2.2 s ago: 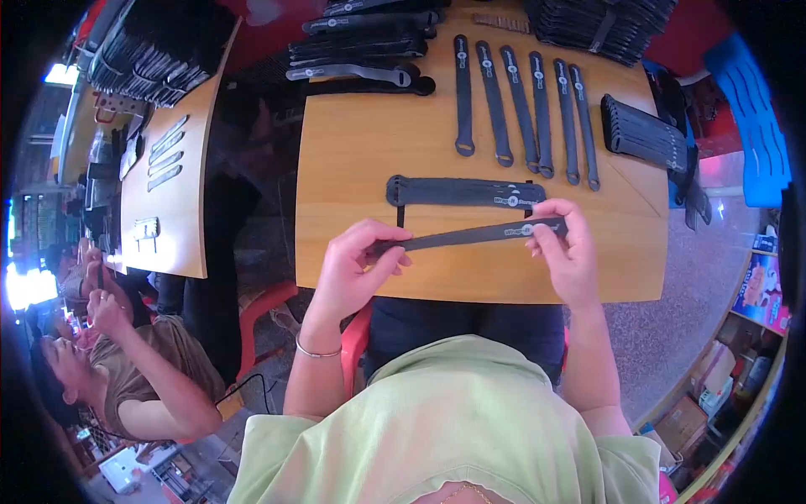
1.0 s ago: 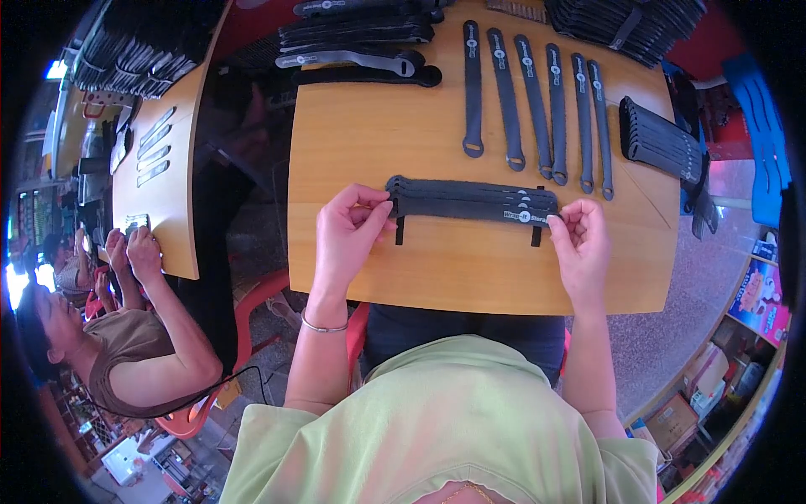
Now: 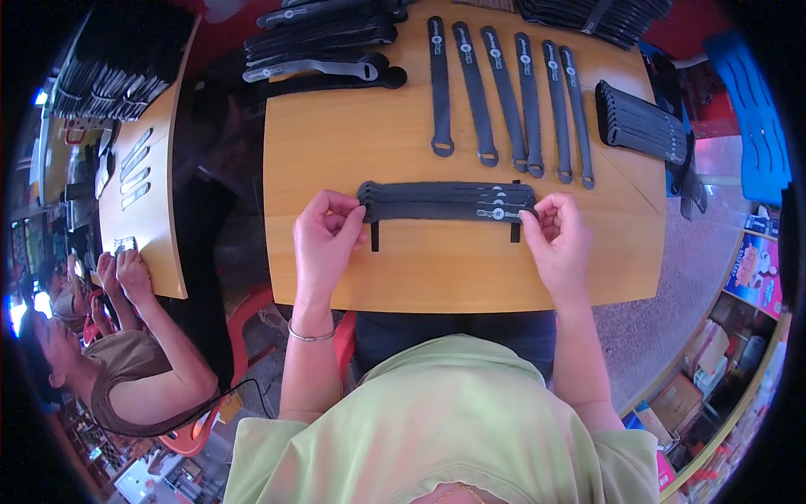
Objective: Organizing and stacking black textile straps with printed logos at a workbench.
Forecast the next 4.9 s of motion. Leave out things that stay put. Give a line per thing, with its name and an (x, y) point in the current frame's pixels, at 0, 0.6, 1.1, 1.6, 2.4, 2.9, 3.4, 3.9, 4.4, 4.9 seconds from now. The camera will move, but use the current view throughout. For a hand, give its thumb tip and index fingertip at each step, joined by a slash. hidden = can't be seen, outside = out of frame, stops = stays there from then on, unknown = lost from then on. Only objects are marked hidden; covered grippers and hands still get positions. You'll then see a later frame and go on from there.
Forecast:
black strap with white logo: (441, 86) (441, 86) (441, 86) (441, 86) (436, 76) (507, 283) (451, 240) (447, 219) stops
left hand: (364, 206)/(359, 206) (364, 206)/(359, 205) (364, 204)/(358, 207) (359, 205)/(351, 202) (438, 127)/(418, 85) (427, 291)/(439, 277) (371, 238)/(372, 226) (367, 215)/(364, 211) stops
right hand: (527, 211)/(541, 205) (525, 207)/(538, 204) (526, 208)/(537, 204) (532, 207)/(542, 191) (541, 204)/(550, 191) (547, 263)/(554, 197) (530, 236)/(534, 221) (532, 219)/(539, 208) stops

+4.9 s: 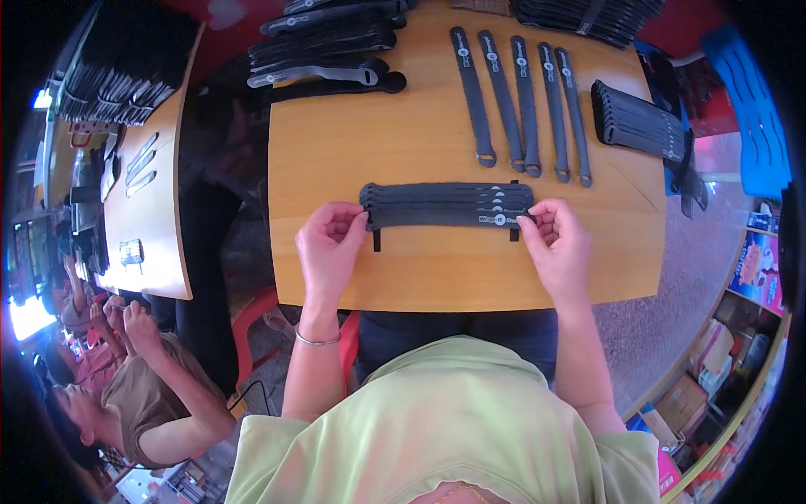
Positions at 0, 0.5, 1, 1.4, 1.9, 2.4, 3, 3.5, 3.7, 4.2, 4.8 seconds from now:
black strap with white logo: (474, 96) (474, 96) (474, 96) (474, 96) (474, 96) (463, 96) (486, 138) (490, 270) (465, 251) (449, 235) (448, 227)
left hand: (366, 213)/(364, 208) (365, 212)/(363, 209) (365, 213)/(361, 210) (364, 212)/(360, 210) (436, 166)/(424, 149) (472, 141)/(440, 87) (465, 191)/(463, 179) (426, 279)/(434, 268) (398, 263)/(401, 250) (369, 240)/(373, 230) (366, 224)/(365, 220)
right hand: (524, 216)/(536, 209) (523, 212)/(535, 209) (522, 213)/(536, 209) (525, 212)/(542, 204) (539, 209)/(552, 198) (536, 211)/(545, 200) (531, 225)/(558, 175) (545, 254)/(541, 226) (542, 242)/(538, 228) (536, 232)/(542, 221) (534, 224)/(542, 214)

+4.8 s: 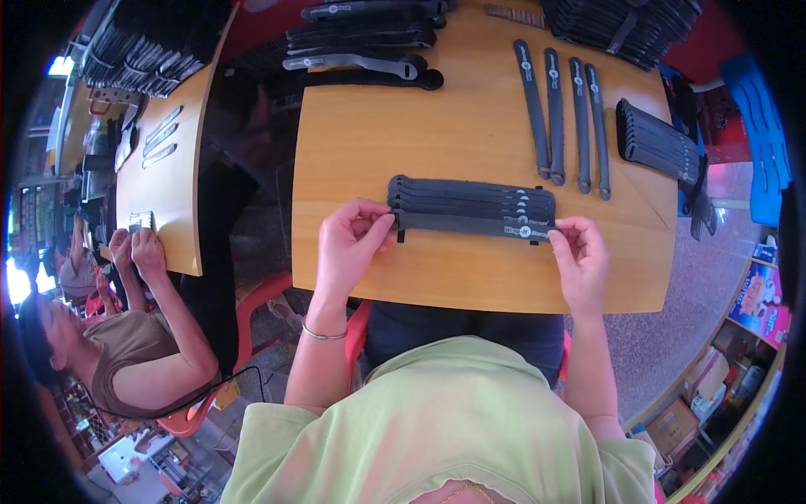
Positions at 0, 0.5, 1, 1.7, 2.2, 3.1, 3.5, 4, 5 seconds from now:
black strap with white logo: (534, 107) (534, 107) (534, 107) (534, 107) (534, 107) (534, 107) (534, 107) (533, 104) (515, 103)
left hand: (391, 214)/(390, 210) (392, 212)/(387, 208) (392, 211)/(387, 210) (391, 210)/(385, 211) (391, 210)/(386, 211) (389, 211)/(380, 204) (531, 152)/(522, 122) (539, 152)/(525, 102) (510, 146)/(496, 128)
right hand: (554, 230)/(562, 221) (552, 226)/(562, 219) (548, 226)/(559, 221) (544, 226)/(557, 224) (543, 223)/(558, 224) (551, 226)/(567, 208) (560, 222)/(572, 211) (561, 221)/(572, 209) (534, 173)/(539, 141)

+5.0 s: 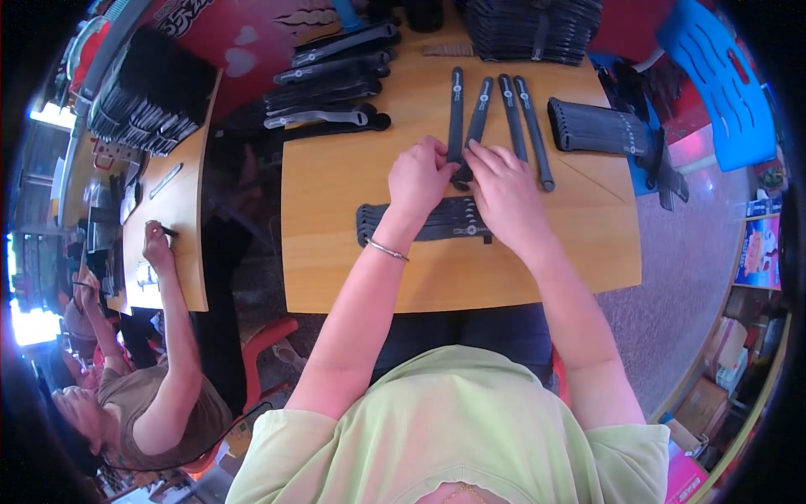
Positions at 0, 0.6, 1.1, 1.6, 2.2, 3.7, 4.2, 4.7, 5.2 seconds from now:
black strap with white logo: (456, 127) (443, 132) (429, 189) (442, 263) (430, 240) stops
left hand: (458, 165)/(444, 152) (442, 166)/(433, 164) (402, 248)/(402, 242) (381, 281)/(381, 271) (365, 248)/(364, 244) (366, 243)/(361, 243) stops
right hand: (479, 182)/(476, 154) (479, 179)/(473, 154) (478, 181)/(448, 158) (509, 247)/(499, 239) (507, 237)/(512, 228) (503, 230)/(515, 225) (500, 230)/(513, 228) stops

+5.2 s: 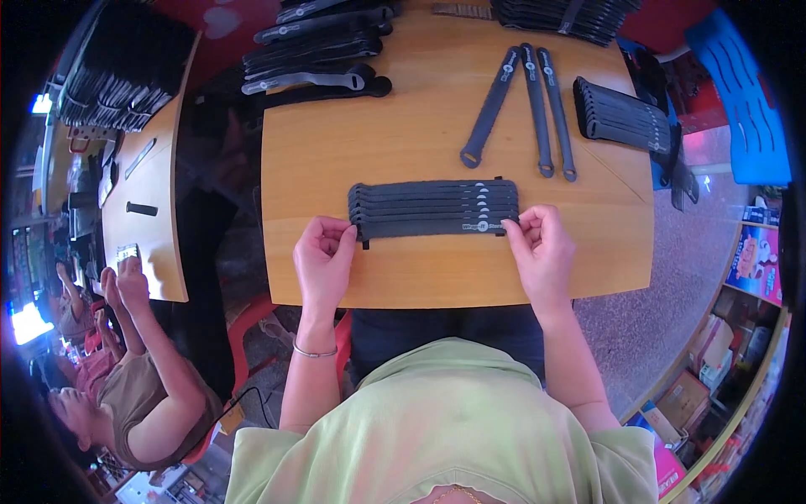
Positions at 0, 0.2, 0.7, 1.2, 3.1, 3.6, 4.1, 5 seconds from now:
right hand: (510, 219)/(528, 216) (510, 219)/(528, 216) (509, 220)/(528, 213) (515, 221)/(529, 204) (447, 226)/(461, 200) (494, 215)/(502, 208) (497, 201)/(498, 196) (507, 195)/(506, 193)

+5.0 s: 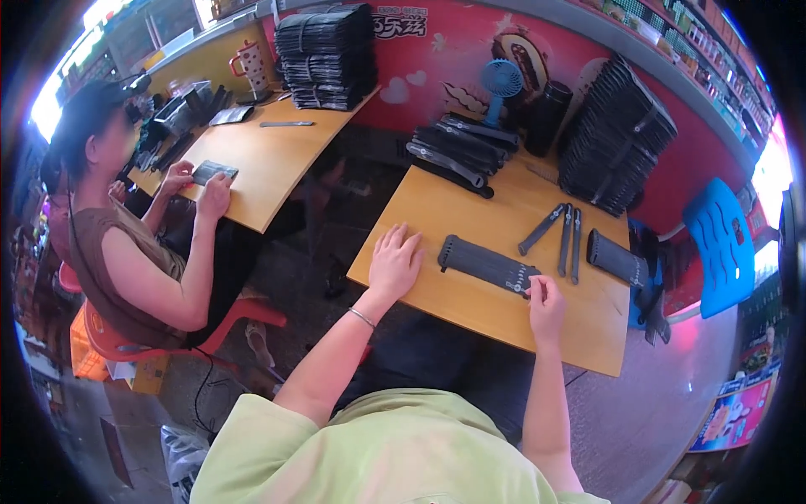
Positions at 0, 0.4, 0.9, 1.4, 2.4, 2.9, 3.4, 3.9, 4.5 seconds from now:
left hand: (423, 248)/(420, 230) (425, 248)/(424, 234) (424, 249)/(420, 235) (425, 243)/(418, 214) (422, 248)/(419, 230) (417, 240)/(415, 226) (413, 235)/(409, 223) (419, 247)/(416, 233) (364, 166)/(355, 165)

